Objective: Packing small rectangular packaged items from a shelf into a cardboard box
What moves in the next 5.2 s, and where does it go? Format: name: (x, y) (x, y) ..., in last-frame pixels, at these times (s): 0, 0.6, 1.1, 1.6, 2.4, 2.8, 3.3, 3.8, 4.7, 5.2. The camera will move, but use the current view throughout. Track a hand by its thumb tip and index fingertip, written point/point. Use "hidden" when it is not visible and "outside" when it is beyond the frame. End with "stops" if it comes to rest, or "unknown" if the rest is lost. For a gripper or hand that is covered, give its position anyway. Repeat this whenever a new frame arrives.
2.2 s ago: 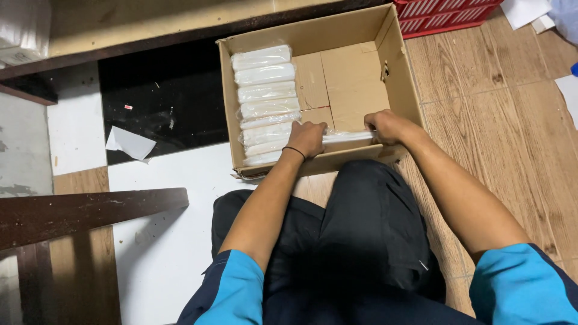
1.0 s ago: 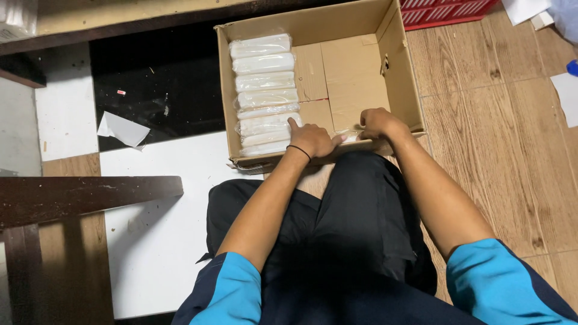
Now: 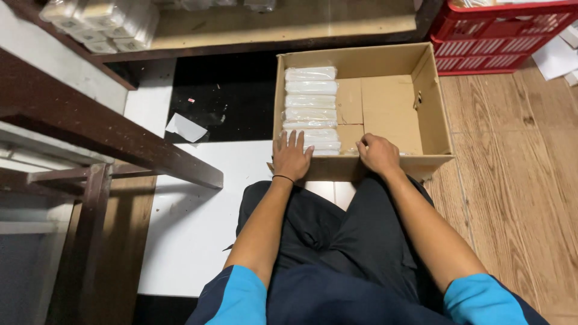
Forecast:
plastic-wrapped white and tan pack: (113, 11) (113, 11) (113, 11) (113, 11) (113, 11) outside outside (172, 3) (260, 77) (300, 91)
left hand: (313, 147)/(302, 134) (307, 145)/(300, 142) (304, 144)/(299, 142) (301, 142)/(296, 136) (115, 14)/(100, 22) outside outside outside/(151, 7) (248, 96)/(230, 89) (292, 122)/(264, 110)
right hand: (360, 145)/(365, 145) (357, 143)/(362, 144) (356, 141)/(361, 143) (349, 138)/(354, 135) (184, 22)/(189, 18) outside outside outside (287, 92)/(296, 82) (329, 116)/(333, 109)

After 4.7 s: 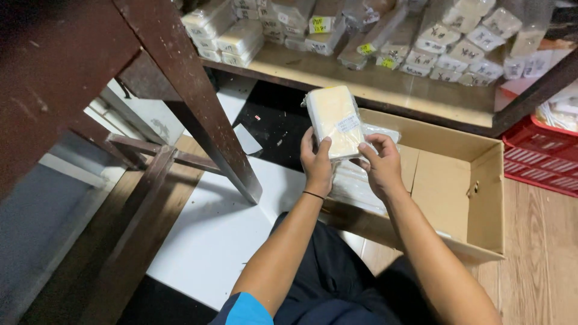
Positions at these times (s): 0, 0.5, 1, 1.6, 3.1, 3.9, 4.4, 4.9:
plastic-wrapped white and tan pack: (335, 122) (370, 148) (422, 186) (471, 197) (440, 214) (427, 219) (424, 224) (439, 228)
left hand: (331, 138)/(313, 126) (362, 172)/(338, 153) (389, 170)/(387, 156) (433, 200)/(444, 169) (414, 209)/(413, 199) (411, 203)/(408, 203) (408, 212)/(405, 216) (363, 179)/(369, 174)
right hand: (362, 144)/(372, 138) (395, 177)/(400, 171) (459, 215)/(469, 196) (508, 222)/(513, 190) (462, 224)/(460, 210) (447, 230)/(448, 217) (444, 222)/(440, 215) (401, 200)/(406, 199)

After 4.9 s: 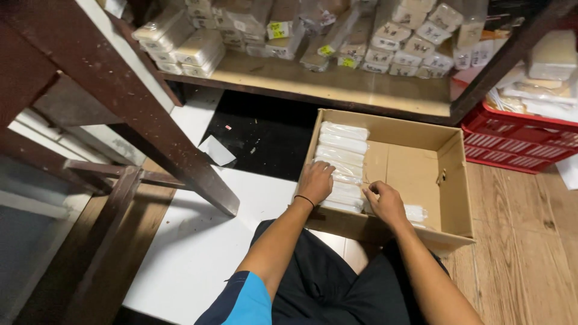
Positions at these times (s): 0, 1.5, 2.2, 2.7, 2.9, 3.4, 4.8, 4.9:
plastic-wrapped white and tan pack: (199, 47) (199, 47) (199, 47) (189, 37) (196, 37) (209, 41) (305, 151) (311, 162)
left hand: (329, 175)/(334, 169) (311, 182)/(315, 177) (199, 65)/(189, 63) (167, 28)/(157, 34) (175, 34)/(172, 40) (200, 35)/(197, 39) (303, 160)/(293, 147) (312, 175)/(300, 158)
right hand: (366, 192)/(370, 190) (361, 198)/(367, 198) (250, 77)/(253, 76) (203, 43)/(203, 41) (199, 39)/(201, 36) (221, 39)/(224, 33) (327, 154)/(337, 147) (337, 166)/(345, 160)

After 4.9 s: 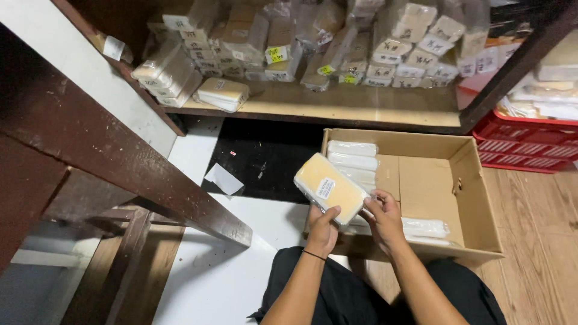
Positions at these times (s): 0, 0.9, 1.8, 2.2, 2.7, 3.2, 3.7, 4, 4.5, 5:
plastic-wrapped white and tan pack: (331, 189) (411, 252) (430, 259) (439, 202) (421, 206) (418, 208) (417, 211) (408, 211) (419, 208) (419, 208)
left hand: (340, 210)/(325, 191) (371, 256)/(378, 239) (419, 285)/(411, 242) (416, 214)/(427, 192) (401, 211)/(404, 197) (404, 205)/(403, 194) (405, 211)/(402, 192) (375, 212)/(373, 201) (354, 216)/(353, 215) (353, 218)/(354, 217)
right hand: (366, 199)/(373, 192) (468, 264)/(474, 251) (479, 292)/(489, 249) (474, 222)/(477, 202) (452, 219)/(448, 202) (445, 213)/(442, 202) (442, 219)/(440, 206) (433, 222)/(434, 210) (402, 225)/(406, 223) (402, 225)/(407, 224)

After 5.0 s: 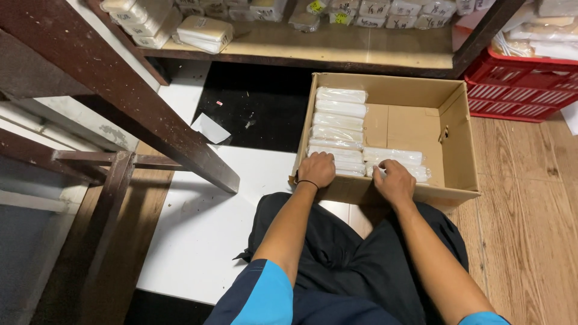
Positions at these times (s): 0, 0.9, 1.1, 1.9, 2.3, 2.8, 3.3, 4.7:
plastic-wrapped white and tan pack: (204, 34) (204, 34) (204, 34) (196, 12) (216, 10) (276, 65) (338, 142) (389, 175)
left hand: (329, 163)/(330, 163) (336, 145)/(332, 143) (291, 93)/(286, 91) (215, 15)/(196, 20) (216, 21)/(206, 17) (270, 80)/(256, 70) (335, 171)/(316, 147) (350, 171)/(340, 165)
right hand: (376, 168)/(381, 168) (372, 153)/(376, 149) (331, 109)/(335, 104) (216, 9)/(219, 9) (232, 20)/(234, 19) (286, 75)/(297, 67) (352, 160)/(365, 149) (434, 168)/(437, 162)

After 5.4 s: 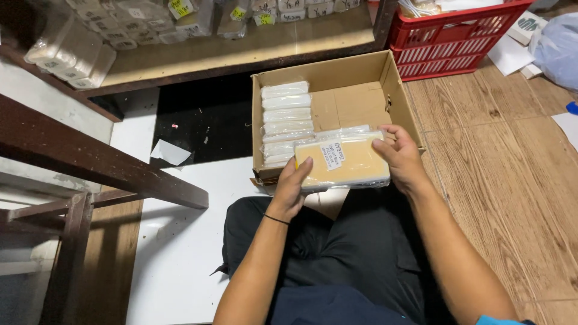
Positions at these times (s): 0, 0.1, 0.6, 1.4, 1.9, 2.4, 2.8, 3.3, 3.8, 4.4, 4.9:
plastic-wrapped white and tan pack: (341, 162) (341, 155) (346, 104) (343, 114) (342, 116) (342, 115) (341, 117) (326, 110) (326, 110) hidden hidden
stack of plastic-wrapped packs: (72, 54) (72, 54) (72, 54) (72, 54) (72, 54) (72, 54) (72, 54) (72, 54) (72, 54) (55, 68) (73, 77)
left hand: (310, 158)/(312, 155) (312, 153)/(309, 147) (323, 118)/(322, 95) (319, 121)/(323, 119) (319, 123)/(323, 117) (319, 123)/(323, 119) (318, 125)/(322, 121) (286, 102)/(288, 92) (142, 63)/(131, 59) (60, 65)/(53, 70) (79, 52)/(78, 53)
right hand: (376, 140)/(382, 126) (373, 136)/(380, 117) (369, 113)/(363, 93) (365, 116)/(364, 111) (364, 113)/(365, 108) (362, 121)/(364, 115) (361, 123)/(364, 117) (345, 122)/(344, 114) (193, 63)/(192, 55) (112, 54)/(107, 47) (99, 47)/(107, 46)

